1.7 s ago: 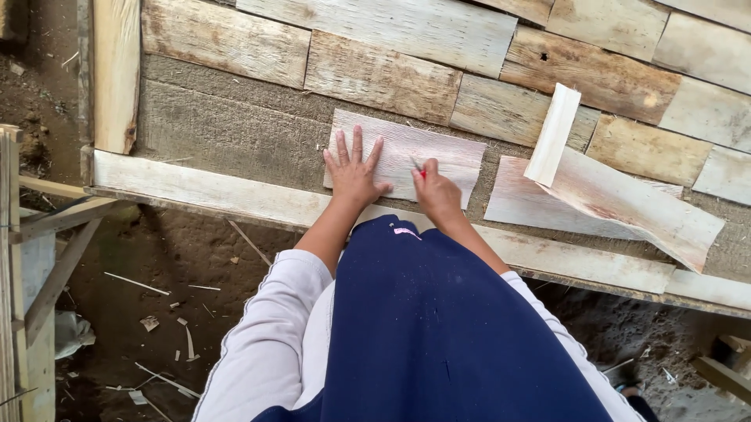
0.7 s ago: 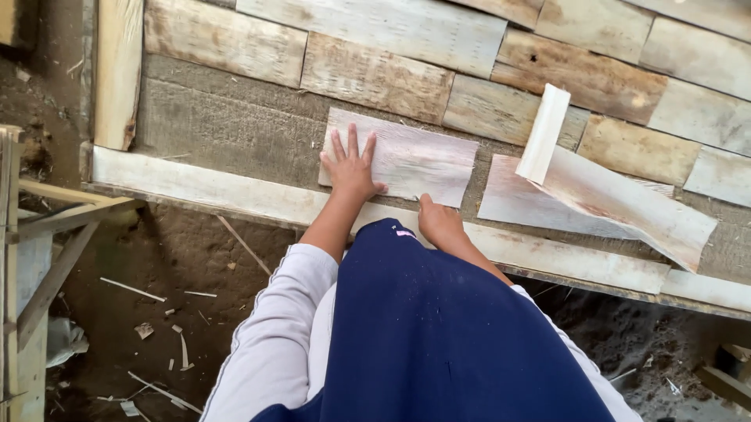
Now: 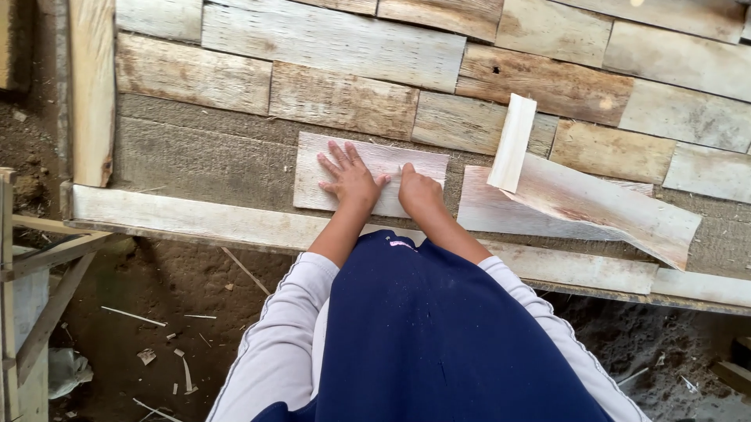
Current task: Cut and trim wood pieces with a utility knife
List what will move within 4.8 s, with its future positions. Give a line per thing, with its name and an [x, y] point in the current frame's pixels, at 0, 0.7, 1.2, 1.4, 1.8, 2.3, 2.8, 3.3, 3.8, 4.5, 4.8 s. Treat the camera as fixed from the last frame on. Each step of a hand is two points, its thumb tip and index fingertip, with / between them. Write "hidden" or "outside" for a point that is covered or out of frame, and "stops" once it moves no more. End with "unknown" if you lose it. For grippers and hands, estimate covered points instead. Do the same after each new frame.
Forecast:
red utility knife: hidden [428, 216] [433, 226] [438, 230] [462, 237] [447, 216] [417, 203] [425, 208] [433, 214] [395, 158] [405, 182]
left hand: [386, 178]/[347, 146] [387, 180]/[347, 146] [385, 181]/[345, 147] [386, 182]/[345, 148] [376, 173]/[344, 147] [390, 200]/[382, 169] [403, 211]/[405, 173] [408, 216]/[405, 173] [398, 201]/[384, 165] stops
right hand: [408, 175]/[408, 182] [435, 225]/[432, 224] [439, 237]/[437, 239] [437, 235]/[443, 235] [446, 220]/[451, 222] [432, 193]/[442, 196] [420, 210]/[422, 210] [433, 230]/[435, 230] [418, 207]/[426, 204] [391, 165]/[399, 162] [401, 185]/[409, 181]

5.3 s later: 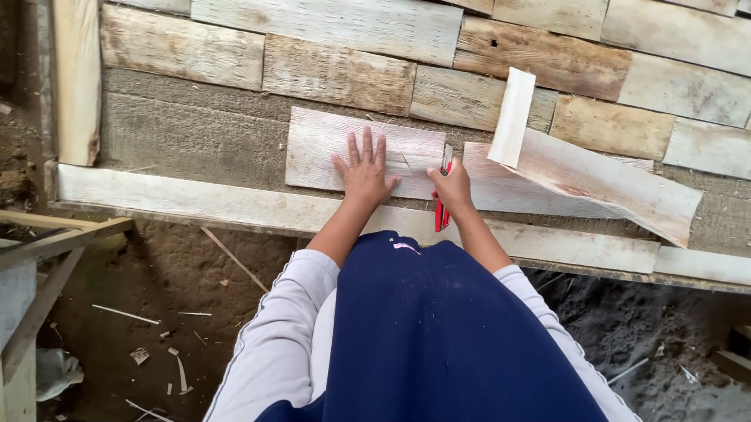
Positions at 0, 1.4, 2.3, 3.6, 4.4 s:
red utility knife: [444, 191] [317, 159] [323, 156] [300, 138] [303, 139]
pale rectangular veneer sheet: [366, 154] [199, 122] stops
left hand: [399, 179]/[382, 137] [222, 139]/[210, 110] [218, 137]/[207, 109] [228, 144]/[209, 110] [222, 139]/[204, 104]
right hand: [428, 171]/[441, 171] [257, 132]/[267, 130] [262, 133]/[274, 131] [244, 141]/[253, 119] [253, 136]/[259, 115]

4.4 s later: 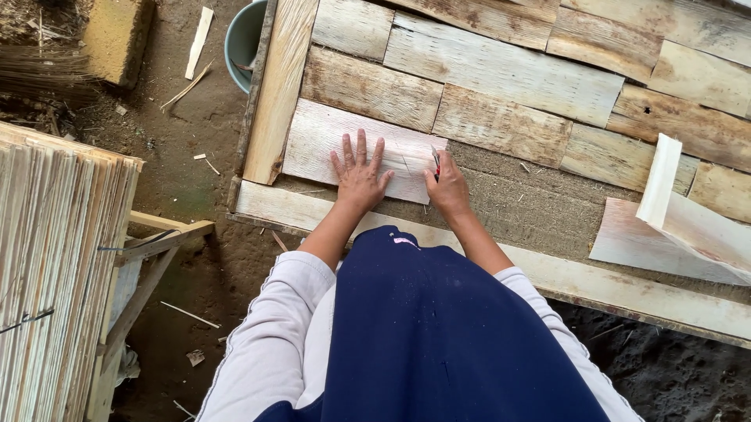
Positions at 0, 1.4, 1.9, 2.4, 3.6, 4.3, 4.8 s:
red utility knife: [438, 173] [462, 197] [460, 190] stops
pale rectangular veneer sheet: [365, 151] [366, 151] [341, 127] [341, 127] [360, 148] stops
filled translucent plastic bag: hidden hidden outside outside [433, 108] [370, 151] [383, 152]
left hand: [393, 172]/[382, 139] [421, 144]/[409, 113] outside outside [375, 180]/[366, 147] [340, 157]/[342, 141] [340, 166]/[346, 142]
right hand: [426, 173]/[435, 155] [461, 158]/[474, 139] [487, 18]/outside outside [444, 96]/[458, 89] [363, 175]/[384, 127] [420, 184]/[441, 158]

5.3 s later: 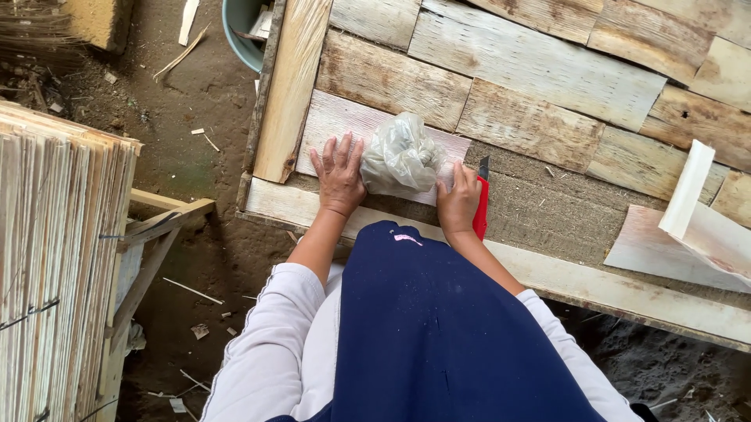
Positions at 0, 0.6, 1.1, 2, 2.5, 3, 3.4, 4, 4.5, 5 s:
red utility knife: [481, 199] [480, 189] [577, 212] [723, 256] [748, 231] [658, 219] [601, 192] [566, 213] [545, 209] [536, 202]
pinkish tapered veneer sheet: [678, 258] [678, 258] [678, 258] [698, 258] [712, 256] [632, 236] [589, 222] [573, 213] [555, 209] [551, 204]
long curled brown-streaked veneer sheet: [724, 245] [724, 245] [724, 245] outside outside outside stops
short narrow veneer strip: [686, 190] [686, 190] [686, 190] [730, 165] outside [748, 183] stops
left hand: [356, 168]/[362, 140] [356, 139]/[363, 116] [582, 218]/[613, 211] [644, 231]/[626, 208] [651, 230]/[644, 214] [556, 199]/[559, 185] [518, 199]/[515, 177] [528, 238]/[526, 201] [510, 226]/[503, 192] [513, 226]/[503, 189]
right hand: [438, 185]/[457, 162] [468, 197]/[491, 171] [583, 215]/[598, 212] [747, 249]/[747, 245] outside [658, 220]/[667, 208] [597, 205]/[600, 198] [569, 219]/[575, 219] [549, 215]/[554, 215] [540, 206]/[546, 207]

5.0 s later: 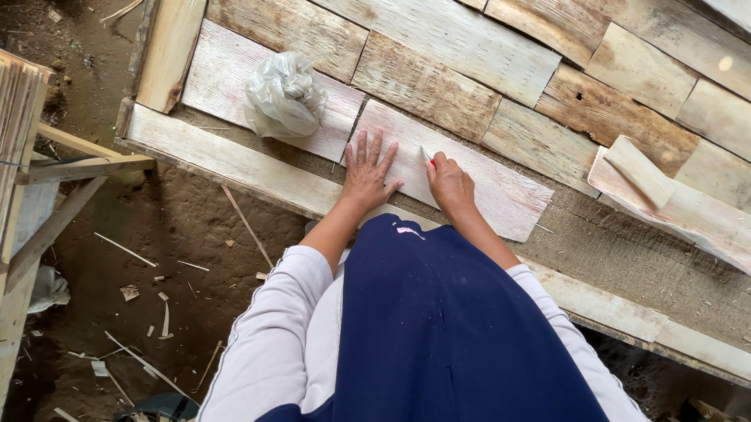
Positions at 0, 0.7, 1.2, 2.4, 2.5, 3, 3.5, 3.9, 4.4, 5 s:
red utility knife: [433, 165] [460, 151] [465, 136] [444, 166] [437, 170] [452, 163] [451, 162] [453, 163] [462, 172] [532, 191]
left hand: [403, 184]/[396, 145] [404, 192]/[396, 145] [404, 190]/[395, 144] [407, 189]/[400, 140] [406, 189]/[409, 143] [405, 186]/[411, 145] [406, 186]/[411, 145] [407, 187]/[412, 145] [410, 186]/[413, 144] [419, 174]/[413, 147]
right hand: [426, 164]/[436, 168] [449, 160]/[461, 148] [455, 146]/[463, 142] [440, 173]/[447, 157] [433, 177]/[444, 156] [443, 170]/[467, 138] [443, 170]/[466, 138] [443, 170]/[467, 137] [456, 181]/[473, 149] [521, 185]/[530, 188]

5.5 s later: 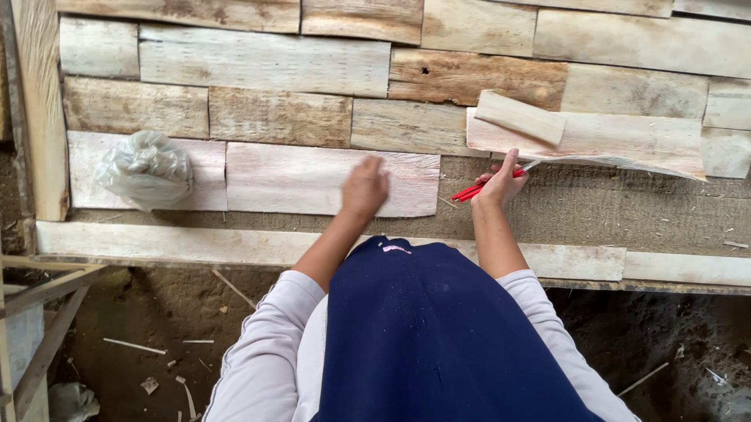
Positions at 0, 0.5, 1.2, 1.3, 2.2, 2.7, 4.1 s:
red utility knife: [493, 182] [501, 187] [446, 168] [446, 156] [288, 155] outside [447, 209]
long curled brown-streaked veneer sheet: [588, 140] [596, 135] [439, 38] [436, 28] [226, 11] hidden hidden
short narrow veneer strip: [520, 117] [528, 118] [357, 132] [336, 154] [334, 191] stops
left hand: [386, 176]/[382, 162] [450, 169]/[454, 153] [338, 169]/[337, 166] [324, 186]/[321, 185] [207, 131]/[209, 112] [168, 81]/[177, 49] [465, 253]/[460, 244]
right hand: [517, 152]/[512, 165] [511, 171]/[526, 175] [434, 157]/[445, 151] [433, 146]/[443, 139] [267, 141]/[275, 139] outside [437, 214]/[439, 203]

